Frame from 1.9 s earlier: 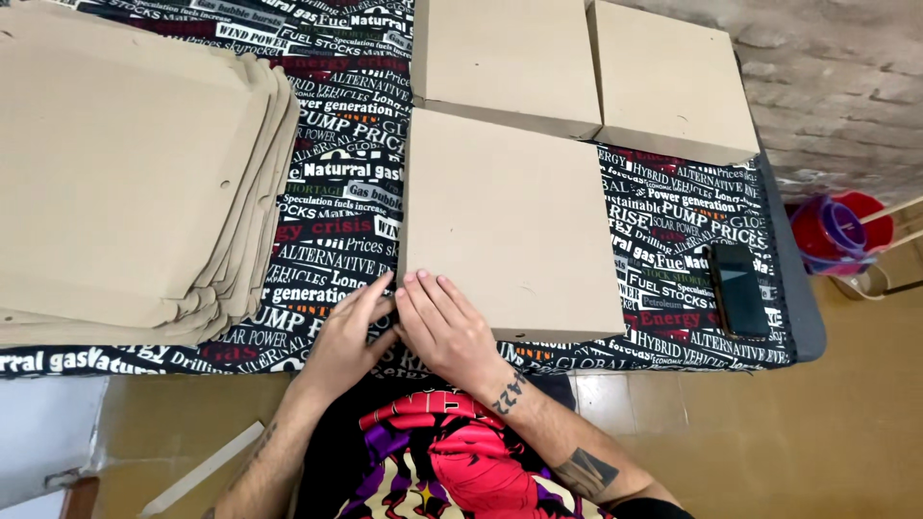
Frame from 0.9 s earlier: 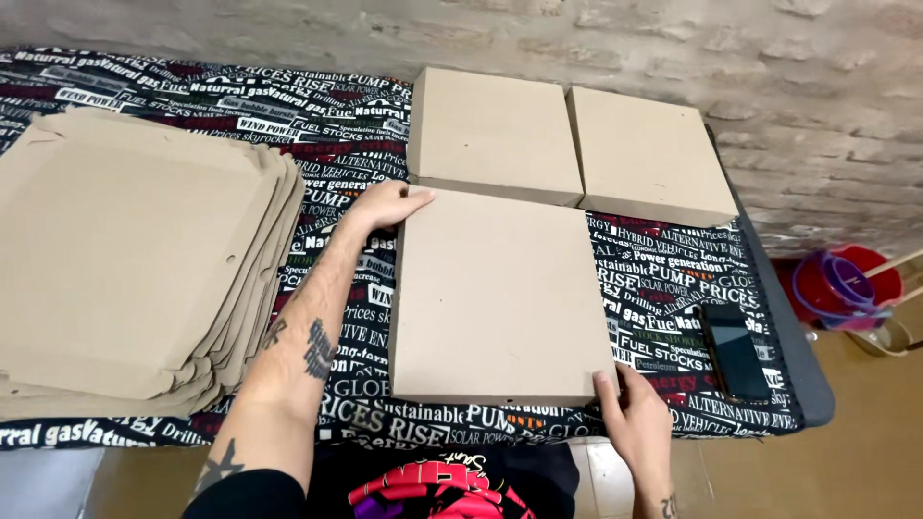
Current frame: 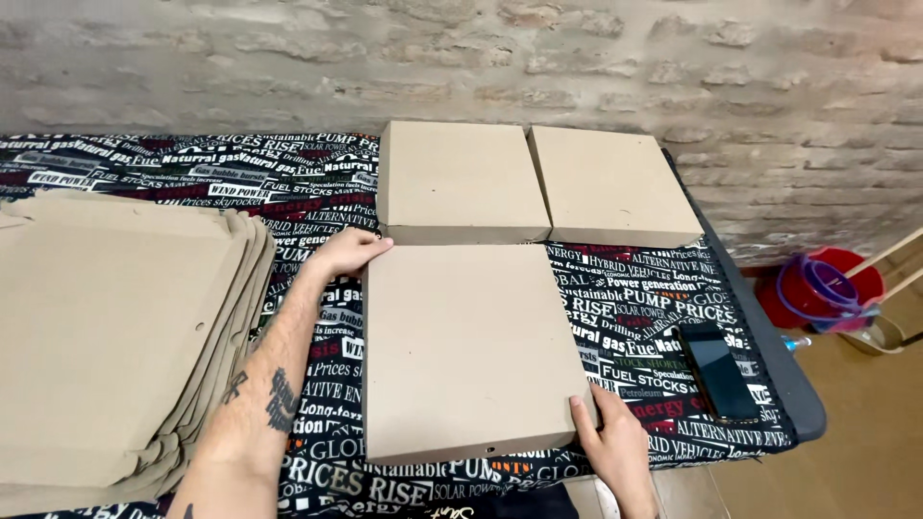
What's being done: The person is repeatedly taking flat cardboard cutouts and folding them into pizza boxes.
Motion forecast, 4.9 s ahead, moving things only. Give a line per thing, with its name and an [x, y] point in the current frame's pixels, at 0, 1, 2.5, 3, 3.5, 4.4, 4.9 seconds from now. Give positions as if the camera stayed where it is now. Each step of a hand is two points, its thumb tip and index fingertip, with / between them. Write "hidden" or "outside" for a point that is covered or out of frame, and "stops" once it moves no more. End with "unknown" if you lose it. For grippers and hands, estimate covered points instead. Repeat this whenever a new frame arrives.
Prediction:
closed cardboard pizza box: [469, 349] [450, 358] [649, 148] [581, 220] stops
cardboard pizza box lid cutout: [94, 339] [94, 339] [94, 339] [94, 339] [49, 336] [478, 376] [496, 341]
left hand: [392, 242]/[384, 261] [369, 392]/[363, 349] [580, 217]/[568, 196] [445, 276]/[431, 269] [145, 384]/[157, 404] outside/[421, 503] [395, 446]/[396, 445]
right hand: [577, 401]/[585, 386] [582, 440]/[579, 417] [595, 372]/[596, 343] [594, 376]/[594, 352] [591, 375]/[593, 355] [536, 493]/[561, 493] [526, 461]/[536, 461]

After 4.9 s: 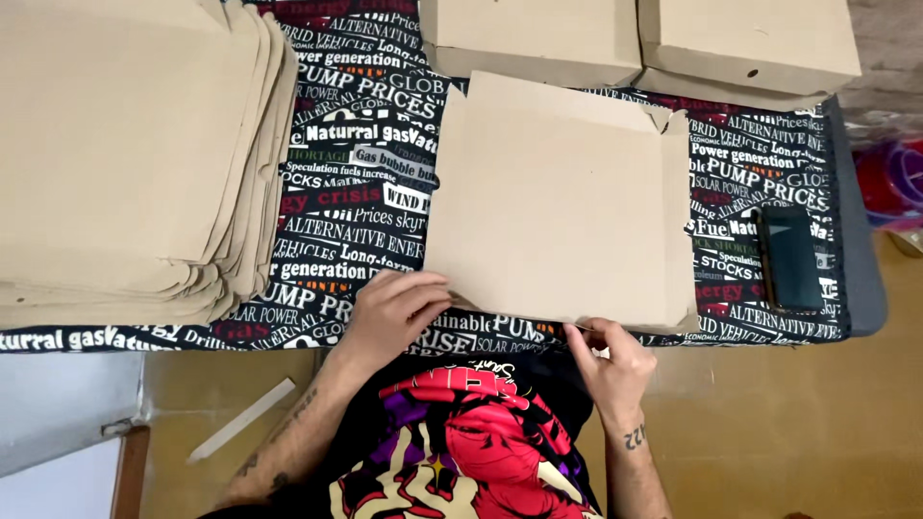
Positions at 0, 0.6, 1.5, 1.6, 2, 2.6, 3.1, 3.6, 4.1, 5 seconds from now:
cardboard pizza box lid cutout: [562, 202] [565, 202] [534, 236] [533, 235] [543, 231] [532, 228] [547, 38] [485, 27] stops
cardboard pizza box base cutout: [108, 137] [108, 137] [108, 137] [108, 137] [108, 137] [108, 137] [108, 137] [108, 137] outside [409, 339]
left hand: [447, 300]/[449, 300] [447, 301]/[448, 296] [377, 319]/[384, 317] [379, 319]/[383, 317] [381, 316]/[385, 314] [377, 311]/[381, 311] [405, 141]/[397, 138] [401, 87]/[396, 59] [198, 213]/[195, 218] [358, 463]/[381, 450]
right hand: [573, 326]/[585, 327] [597, 334]/[606, 323] [687, 162]/[675, 141] [688, 160]/[664, 150] [690, 154]/[665, 143] [707, 151]/[668, 133] [642, 167]/[636, 159] [627, 177]/[625, 168] [622, 182]/[622, 170] [593, 317]/[577, 288]

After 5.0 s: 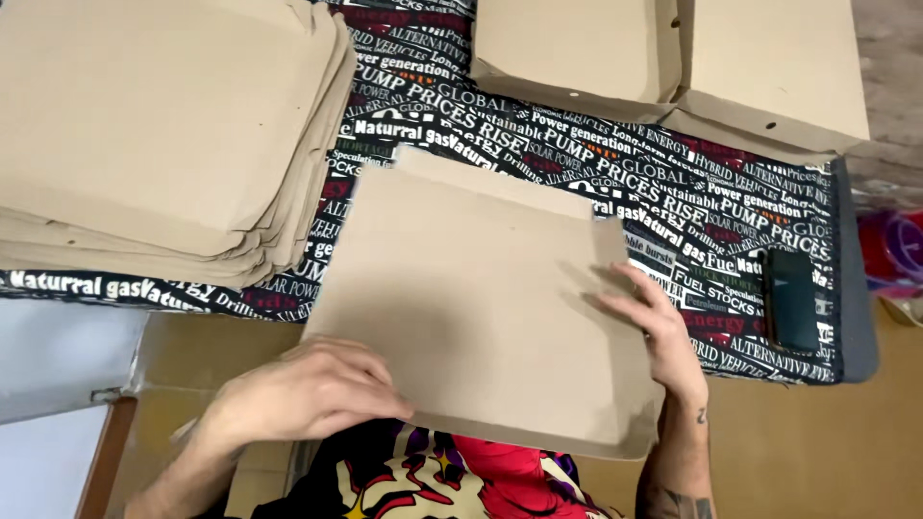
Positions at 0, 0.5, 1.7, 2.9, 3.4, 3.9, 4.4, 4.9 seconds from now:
cardboard pizza box lid cutout: [577, 46] [577, 46] [577, 46] [577, 46] [577, 46] [577, 46] [577, 46] [608, 46]
cardboard pizza box base cutout: [476, 296] [598, 238] [636, 230] [634, 220] [633, 215] [620, 225] [540, 212] [504, 213]
left hand: [390, 422]/[411, 415] [487, 315]/[506, 321] [461, 279]/[468, 279] [478, 322]/[472, 319] [498, 321]/[494, 319] [470, 321]/[473, 314] [387, 308]/[387, 307] [364, 320]/[369, 297]
right hand: [609, 327]/[600, 296] [658, 360]/[671, 329] [554, 395]/[553, 368] [557, 328]/[560, 327] [550, 328]/[550, 328] [518, 347]/[517, 336] [681, 226]/[684, 222] [656, 100]/[634, 112]

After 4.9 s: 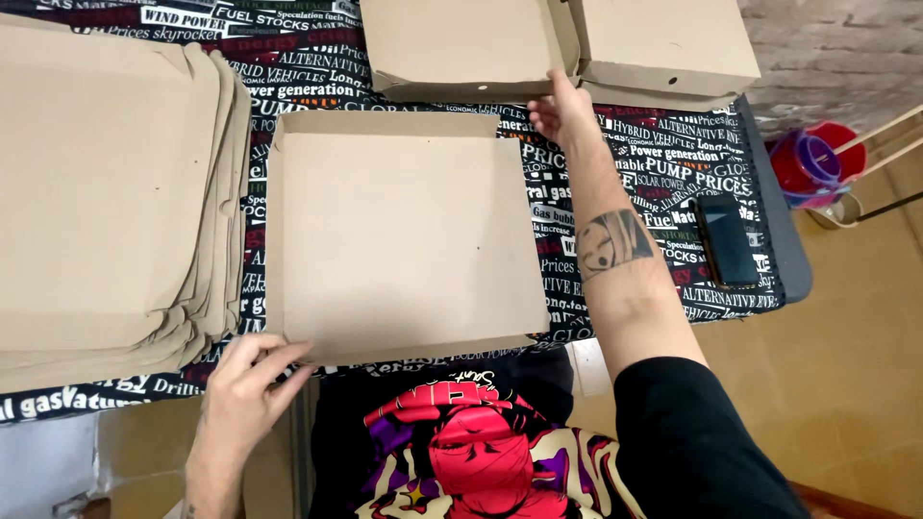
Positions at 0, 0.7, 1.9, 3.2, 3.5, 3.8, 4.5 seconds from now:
cardboard pizza box lid cutout: [469, 40] [502, 52] [667, 121] [437, 187] [431, 186] [440, 189] [456, 185]
cardboard pizza box base cutout: [401, 238] [387, 243] [411, 183] hidden hidden hidden hidden
left hand: [308, 366]/[306, 342] [273, 380]/[269, 378] [338, 314]/[330, 313] [335, 345]/[324, 270] [323, 129]/[295, 106] [350, 71]/[335, 100] [349, 57]/[328, 80]
right hand: [552, 75]/[535, 90] [614, 75]/[589, 84] [708, 179]/[752, 151] [384, 345]/[355, 269] [493, 261]/[526, 216] [566, 251]/[580, 234] [564, 248]/[568, 234]

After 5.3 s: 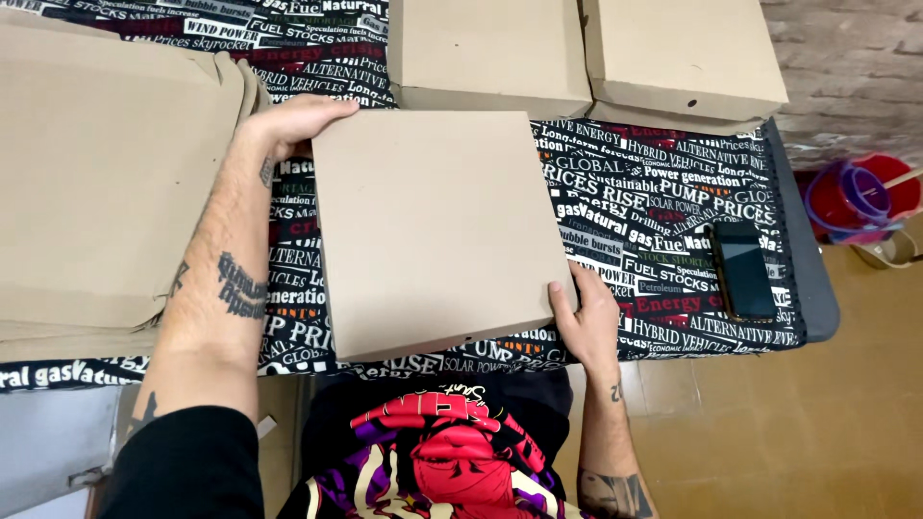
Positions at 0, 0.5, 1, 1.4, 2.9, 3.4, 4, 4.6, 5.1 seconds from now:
cardboard pizza box lid cutout: [437, 231] [435, 215] [468, 135] [492, 85] [483, 93] stops
flat cardboard pizza box cutout: [104, 176] [104, 176] [104, 176] [104, 176] [104, 176] outside [217, 233] [476, 257] [480, 217]
left hand: [358, 104]/[362, 123] [330, 76]/[332, 96] [373, 174]/[344, 103] [421, 172]/[398, 117] [482, 294]/[483, 292] [169, 288]/[142, 284] [339, 366]/[341, 367] [394, 399]/[395, 387] [403, 327]/[404, 325]
right hand: [557, 283]/[565, 261] [569, 282]/[580, 243] [589, 222]/[600, 202] [575, 212]/[625, 184] [445, 288]/[461, 312] [481, 290]/[504, 317] [479, 313]/[490, 264] [503, 376]/[513, 373] [478, 334]/[482, 331]

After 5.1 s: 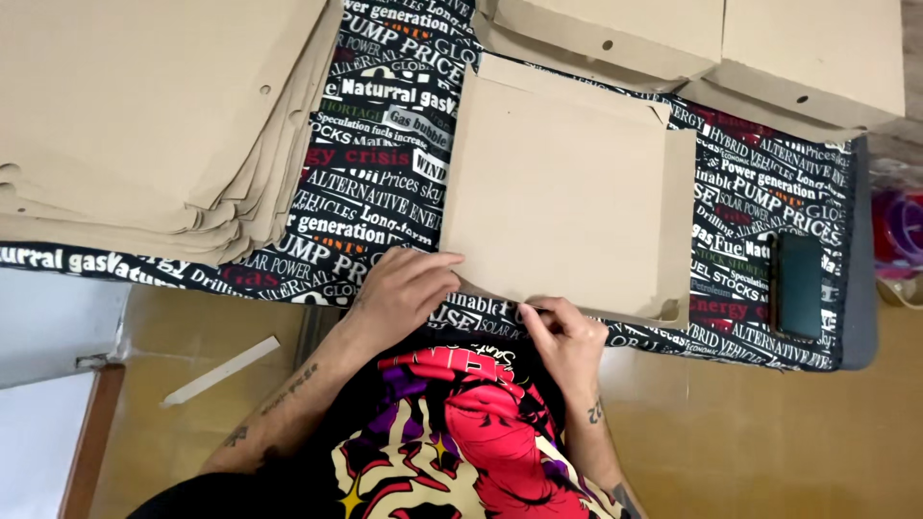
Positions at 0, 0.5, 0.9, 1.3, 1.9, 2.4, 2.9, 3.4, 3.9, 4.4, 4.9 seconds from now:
flat cardboard pizza box cutout: [567, 187] [579, 180] [585, 180] [588, 179] [581, 181] [537, 187] [509, 195] [596, 193] [596, 182] [532, 167] [492, 163]
left hand: [456, 286]/[455, 284] [458, 275]/[458, 272] [463, 274]/[462, 273] [463, 276]/[461, 274] [466, 288]/[464, 285] [389, 242]/[394, 211] [422, 302]/[437, 280] [484, 335]/[491, 316] [490, 302]/[485, 298] [384, 227]/[382, 223] [495, 326]/[505, 312]
right hand: [524, 306]/[529, 304] [526, 303]/[533, 299] [530, 304]/[534, 299] [534, 299]/[536, 298] [531, 302]/[536, 300] [564, 404]/[559, 342] [571, 333]/[562, 326] [553, 306]/[556, 309] [535, 300]/[535, 301] [606, 311]/[607, 299] [573, 306]/[567, 290]

